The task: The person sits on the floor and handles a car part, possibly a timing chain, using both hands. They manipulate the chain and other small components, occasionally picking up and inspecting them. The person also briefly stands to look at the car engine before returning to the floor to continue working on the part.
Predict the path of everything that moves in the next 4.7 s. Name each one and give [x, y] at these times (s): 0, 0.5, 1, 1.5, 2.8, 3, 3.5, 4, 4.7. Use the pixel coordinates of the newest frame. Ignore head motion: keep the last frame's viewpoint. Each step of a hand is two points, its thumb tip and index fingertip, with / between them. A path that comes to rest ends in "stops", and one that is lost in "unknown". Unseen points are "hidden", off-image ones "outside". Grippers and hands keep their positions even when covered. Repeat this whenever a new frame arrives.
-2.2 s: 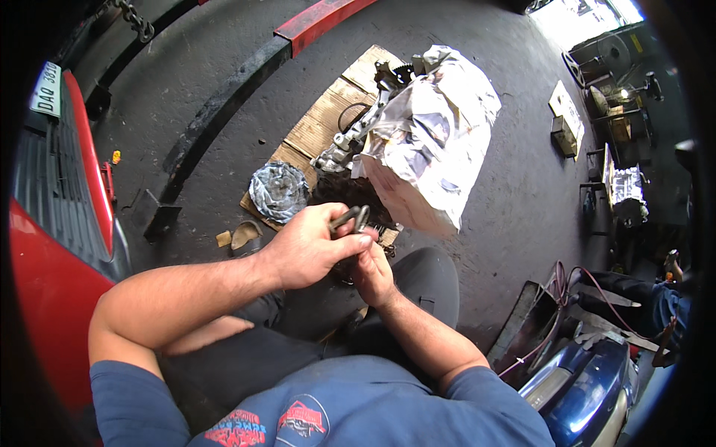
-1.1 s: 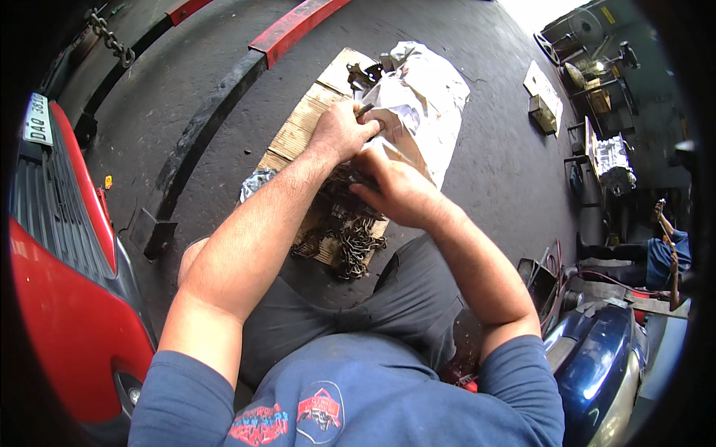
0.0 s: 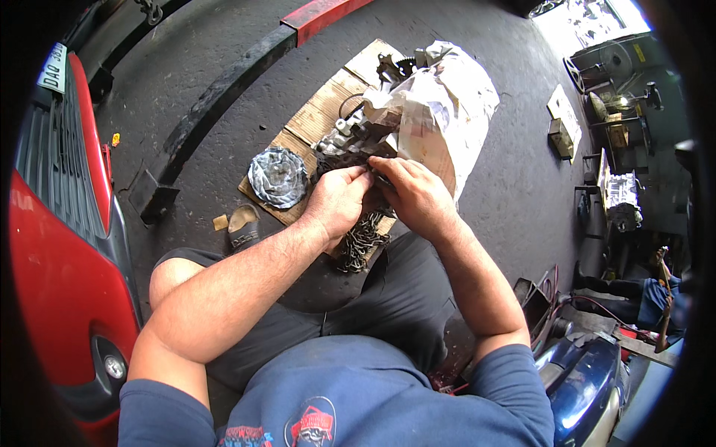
metal link chain: [380, 182] [390, 181] [393, 177] [391, 177] [391, 170] [394, 168] [395, 169] [394, 172] [388, 170]
left hand: [370, 172]/[383, 177] [371, 169]/[383, 186] [373, 167]/[385, 179] [373, 168]/[372, 179] [371, 159]/[380, 177] [375, 158]/[382, 179] [375, 162]/[383, 179] [379, 165]/[375, 176] [370, 158]/[378, 174]
right hand: [380, 186]/[374, 160] [388, 189]/[380, 162] [389, 184]/[384, 156] [385, 186]/[379, 157] [388, 175]/[382, 149] stops

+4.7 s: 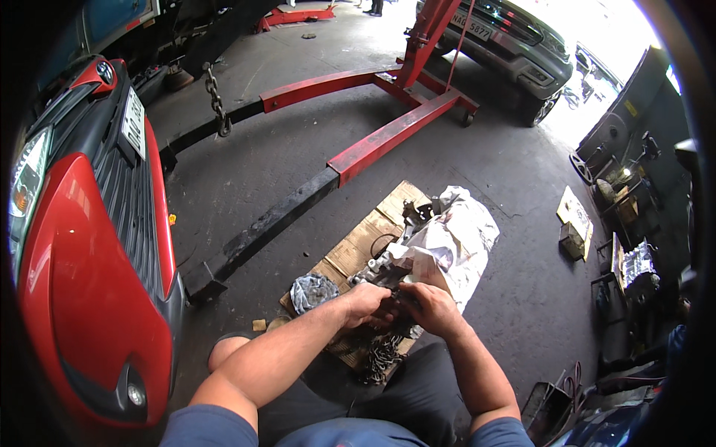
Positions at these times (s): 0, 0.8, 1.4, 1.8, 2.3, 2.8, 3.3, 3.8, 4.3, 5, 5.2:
metal link chain: [405, 299] [401, 297] [396, 300] [390, 298] [386, 300] [386, 299] [398, 295] [403, 293] stops
left hand: [392, 291]/[398, 302] [392, 293]/[394, 302] [382, 288]/[385, 299] [375, 289]/[382, 297] [377, 285]/[380, 296] [377, 283]/[379, 294] [386, 287]/[388, 292] [392, 288]/[399, 300] [387, 283]/[396, 296] stops

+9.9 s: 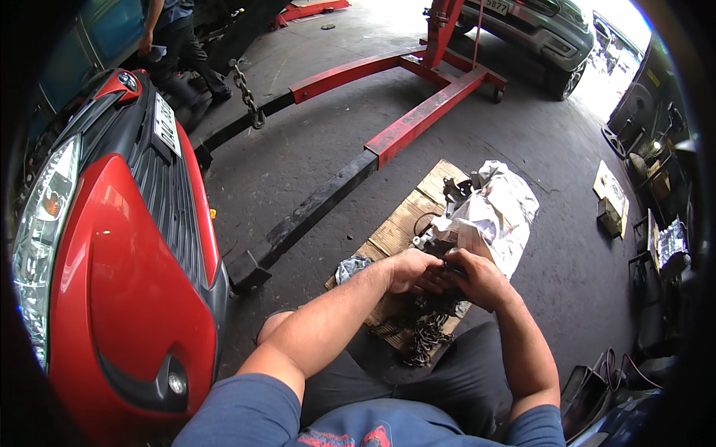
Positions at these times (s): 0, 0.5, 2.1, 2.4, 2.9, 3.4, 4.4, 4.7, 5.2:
right hand: [451, 276]/[450, 260] [449, 275]/[449, 260] [451, 278]/[454, 262] [453, 275]/[462, 263] stops

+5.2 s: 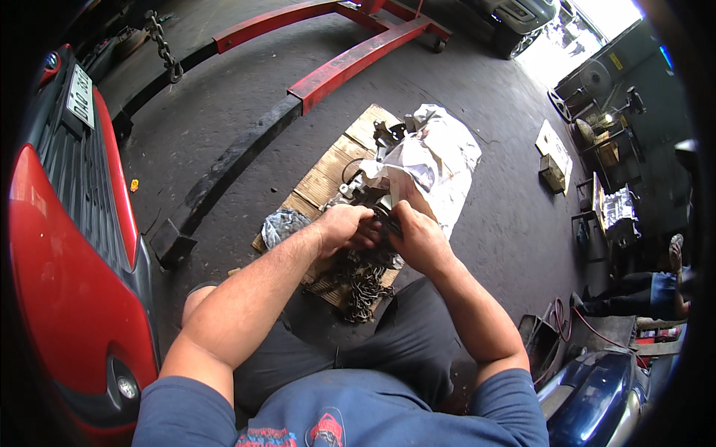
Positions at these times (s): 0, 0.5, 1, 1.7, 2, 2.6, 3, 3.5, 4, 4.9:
metal link chain: [389, 222] [393, 228] [399, 239] [400, 238] [399, 227] [392, 221] stops
steel bolt: hidden [379, 222] [386, 237] [386, 235] [383, 228] [376, 217] hidden hidden hidden hidden
left hand: [375, 215]/[377, 225] [378, 218]/[386, 230] [382, 225]/[394, 242] [379, 224]/[388, 239] [380, 220]/[392, 239] [369, 215]/[379, 225] [369, 210]/[376, 216] [371, 210]/[380, 220] stops
right hand: [391, 233]/[397, 217] [395, 240]/[400, 222] [404, 253]/[404, 232] [403, 253]/[403, 231] [398, 233]/[405, 215] [390, 228]/[393, 208] [386, 231]/[397, 211] [392, 228]/[395, 206] stops

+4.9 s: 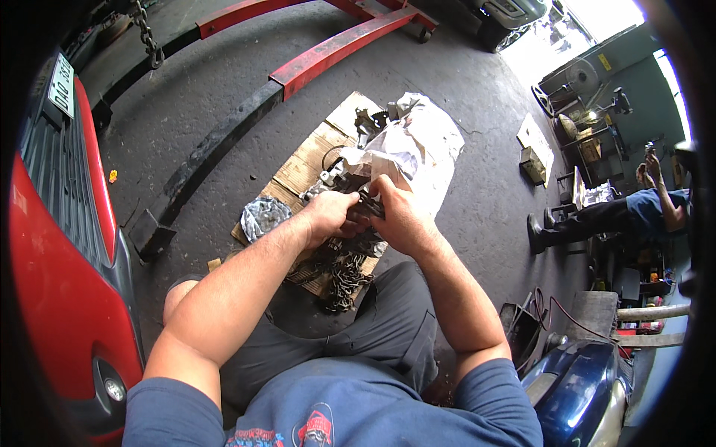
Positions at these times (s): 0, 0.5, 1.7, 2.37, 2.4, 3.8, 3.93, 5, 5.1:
metal link chain: [371, 206] [373, 202] [370, 215] [363, 221] [363, 222] [374, 214] [371, 226] [367, 210] [376, 229]
left hand: [359, 197]/[364, 210] [362, 200]/[364, 207] [358, 166]/[355, 136] [349, 190]/[355, 188] [350, 189]/[356, 186] [348, 191]/[353, 185] [347, 190]/[353, 185] [335, 188]/[340, 185] [327, 174]/[332, 174]
right hand: [376, 216]/[376, 192] [376, 215]/[378, 190] [363, 224]/[377, 206] [363, 230]/[371, 210] [363, 229]/[371, 210] [370, 215]/[365, 204] [366, 225]/[364, 212] [361, 222]/[371, 197] [364, 232]/[380, 206]

